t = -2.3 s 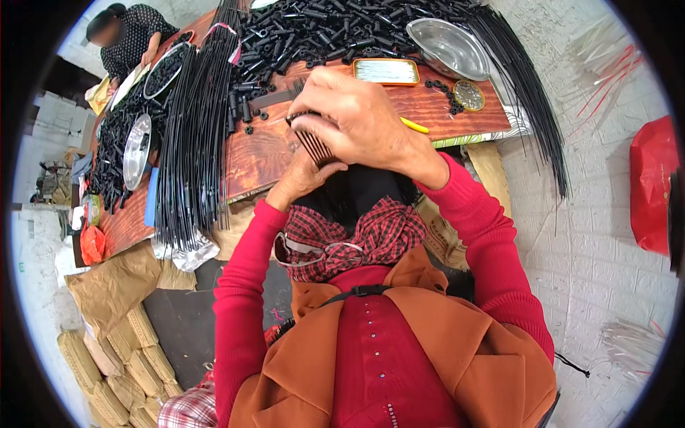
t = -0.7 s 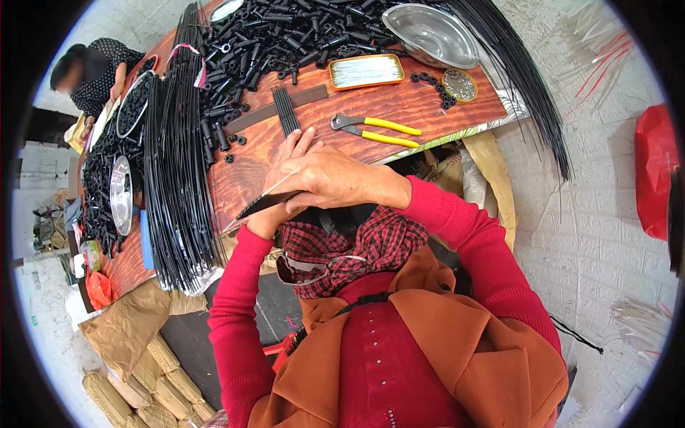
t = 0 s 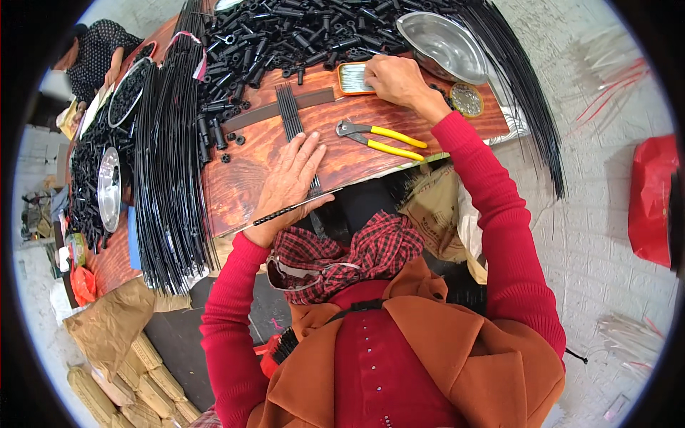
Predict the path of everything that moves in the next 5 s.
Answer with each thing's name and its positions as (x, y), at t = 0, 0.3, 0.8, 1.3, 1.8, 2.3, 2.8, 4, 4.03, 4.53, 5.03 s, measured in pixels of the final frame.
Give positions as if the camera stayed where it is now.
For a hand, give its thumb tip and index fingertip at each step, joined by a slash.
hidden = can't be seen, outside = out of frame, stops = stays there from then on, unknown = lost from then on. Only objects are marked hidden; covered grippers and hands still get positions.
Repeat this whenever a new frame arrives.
bundle of black umbrella ribs: (307, 177) (294, 179) (298, 177) (293, 173) (283, 171) (279, 166) hidden (279, 165) (279, 165) (277, 164) (283, 169)
thin silver wire: hidden hidden hidden (343, 70) (281, 85) (275, 85) (276, 84) (268, 88) stops
left hand: (334, 205)/(330, 154) (323, 205)/(318, 151) (325, 201)/(321, 150) (318, 192)/(310, 147) (309, 186)/(301, 145) (304, 180)/(295, 141) unknown
right hand: (379, 85)/(383, 83) (363, 83)/(367, 82) (367, 86)/(370, 83) (352, 71)/(355, 69) (299, 83)/(293, 84) (292, 83)/(286, 84) (293, 82)/(289, 82) (279, 84)/(277, 84) (279, 84)/(277, 84) (271, 88)/(271, 84) (278, 85)/(274, 80)

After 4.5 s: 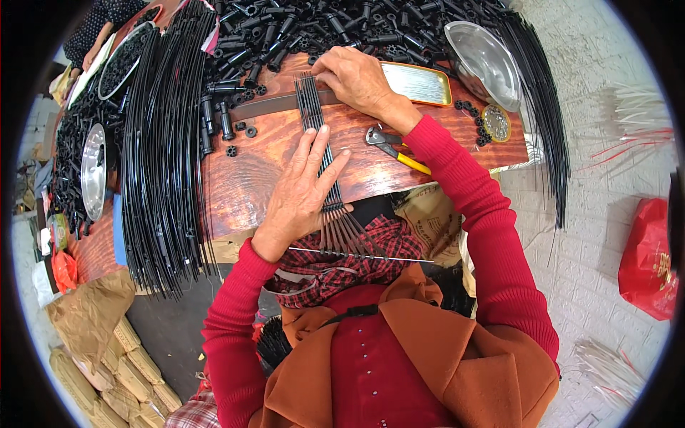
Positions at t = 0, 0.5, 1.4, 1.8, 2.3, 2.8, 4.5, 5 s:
bundle of black umbrella ribs: (330, 193) (339, 202) (397, 313) (408, 300) (386, 275) (369, 264) hidden (345, 252)
thin silver wire: (305, 77) (305, 75) (299, 97) stops
thin silver wire: hidden hidden hidden hidden hidden (448, 101) (318, 106) (315, 106)
left hand: (357, 213)/(354, 162) (363, 221)/(364, 172) (411, 294)/(423, 255) (412, 285)/(430, 250) (405, 281)/(413, 238) (390, 272)/(393, 227) unknown
right hand: (328, 83)/(328, 77) (341, 82)/(336, 74) (409, 354)/(403, 350) (423, 343)/(416, 345) (474, 124)/(474, 120) (461, 103)/(458, 99) (343, 104)/(340, 100) (339, 104)/(335, 100)

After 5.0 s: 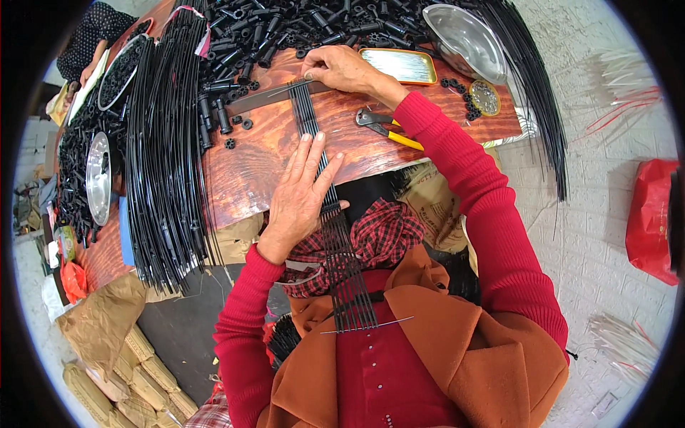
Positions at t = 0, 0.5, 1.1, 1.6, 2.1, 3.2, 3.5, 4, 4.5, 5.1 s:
bundle of black umbrella ribs: (330, 208) (329, 206) (327, 204) (329, 201) (333, 210) (456, 305) (448, 249) (506, 334) (484, 384) (534, 370)
thin silver wire: (294, 81) (290, 82) (284, 84) (282, 84) (282, 88) hidden hidden hidden hidden hidden
right hand: (316, 79)/(313, 77) (319, 77)/(308, 78) (314, 77)/(302, 78) (317, 78)/(301, 80) (308, 65)/(289, 58) (472, 365)/(462, 346) (490, 313)/(469, 297) (627, 362)/(614, 339) (555, 369)/(539, 357) (590, 366)/(582, 339)

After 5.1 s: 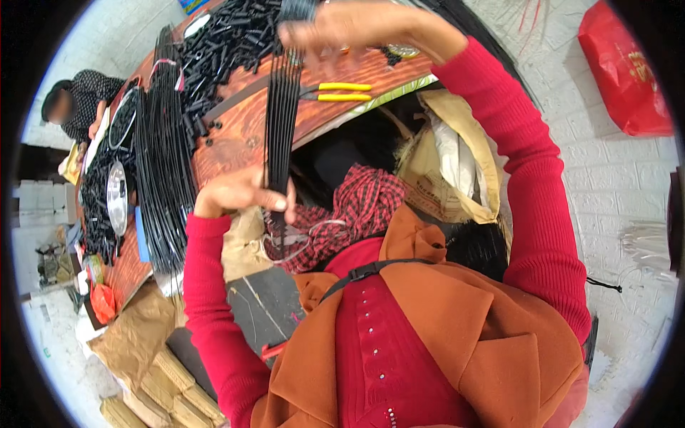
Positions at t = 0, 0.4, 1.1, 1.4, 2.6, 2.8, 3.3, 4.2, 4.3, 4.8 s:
bundle of black umbrella ribs: (281, 123) (359, 190) (295, 166) (290, 194) (241, 119) (253, 110) (257, 101) (252, 103) (248, 108) (242, 152)
left hand: (294, 219)/(297, 219) (316, 248)/(313, 248) (277, 217)/(279, 211) (238, 181)/(247, 171) (218, 97)/(234, 86) (193, 110)/(212, 93) (198, 100)/(213, 90) (197, 66)/(207, 58) (199, 57)/(211, 50) (182, 87)/(201, 68)
right hand: (306, 64)/(322, 71) (334, 230)/(337, 212) (266, 155)/(276, 161) (230, 151)/(227, 162) (249, 122)/(249, 144) (258, 113)/(256, 136) (261, 110)/(257, 120) (261, 116)/(262, 139) (258, 121)/(258, 145) (262, 137)/(246, 170)

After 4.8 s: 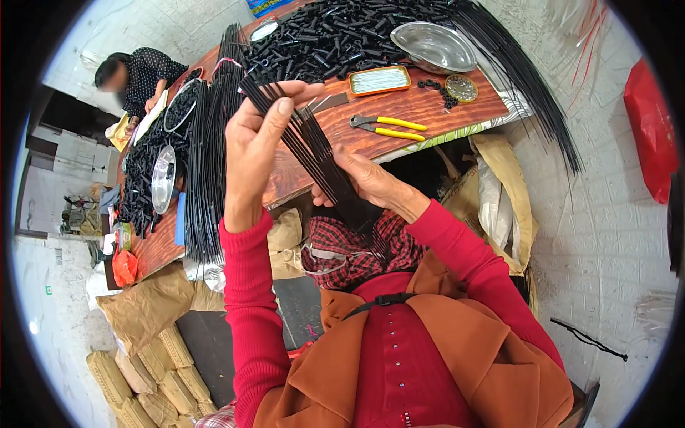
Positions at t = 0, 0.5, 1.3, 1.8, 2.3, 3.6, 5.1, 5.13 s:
bundle of black umbrella ribs: (326, 171) (355, 312) (357, 315) (397, 273) (444, 260) (409, 170) (418, 147) (418, 146)
left hand: (295, 109)/(309, 94) (375, 386)/(393, 375) (333, 232)/(349, 222) (372, 186)/(384, 179) (412, 158)/(423, 157) (319, 53)/(318, 52) (330, 64)/(338, 56) (331, 64)/(338, 56)
right hand: (342, 160)/(320, 183) (337, 246)/(334, 255) (338, 260)/(336, 265) (369, 207)/(362, 212) (408, 177)/(394, 180) (398, 104)/(391, 118) (407, 92)/(399, 107) (406, 92)/(399, 107)

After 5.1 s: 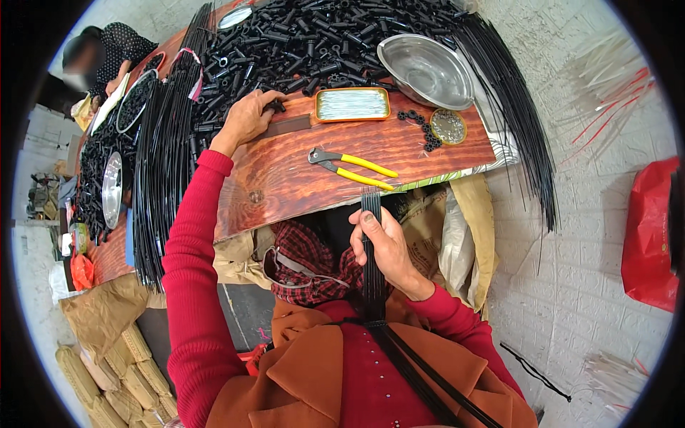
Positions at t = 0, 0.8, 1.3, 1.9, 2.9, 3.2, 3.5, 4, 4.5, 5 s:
bundle of black umbrella ribs: (376, 321) (369, 341) (355, 361) (338, 395) (308, 401) (314, 399) (321, 396) (321, 396) (323, 397) (338, 390)
thin silver wire: hidden hidden hidden (294, 300) (260, 319) (269, 314) (277, 312) (275, 309) (277, 307) (295, 304)
short black plastic umbrella cap: (275, 105) (241, 110) (300, 235) (285, 292) (256, 310) (268, 304) (272, 302) (266, 303) (268, 300) (286, 297)
black plastic umbrella runner: hidden hidden (277, 234) (264, 291) (238, 308) (247, 303) (250, 302) (239, 310) (237, 312) (256, 313)
left hand: (277, 117)/(289, 104) (263, 115)/(263, 113) (300, 247)/(310, 229) (285, 304)/(296, 290) (256, 316)/(262, 311) (268, 310)/(272, 308) (271, 308)/(277, 310) (264, 320)/(275, 299) (262, 325)/(273, 294) (287, 328)/(294, 295)
right hand: (377, 223)/(362, 233) (373, 244)/(358, 255) (353, 287)/(337, 292) (322, 331)/(310, 333) (284, 344)/(278, 345) unknown

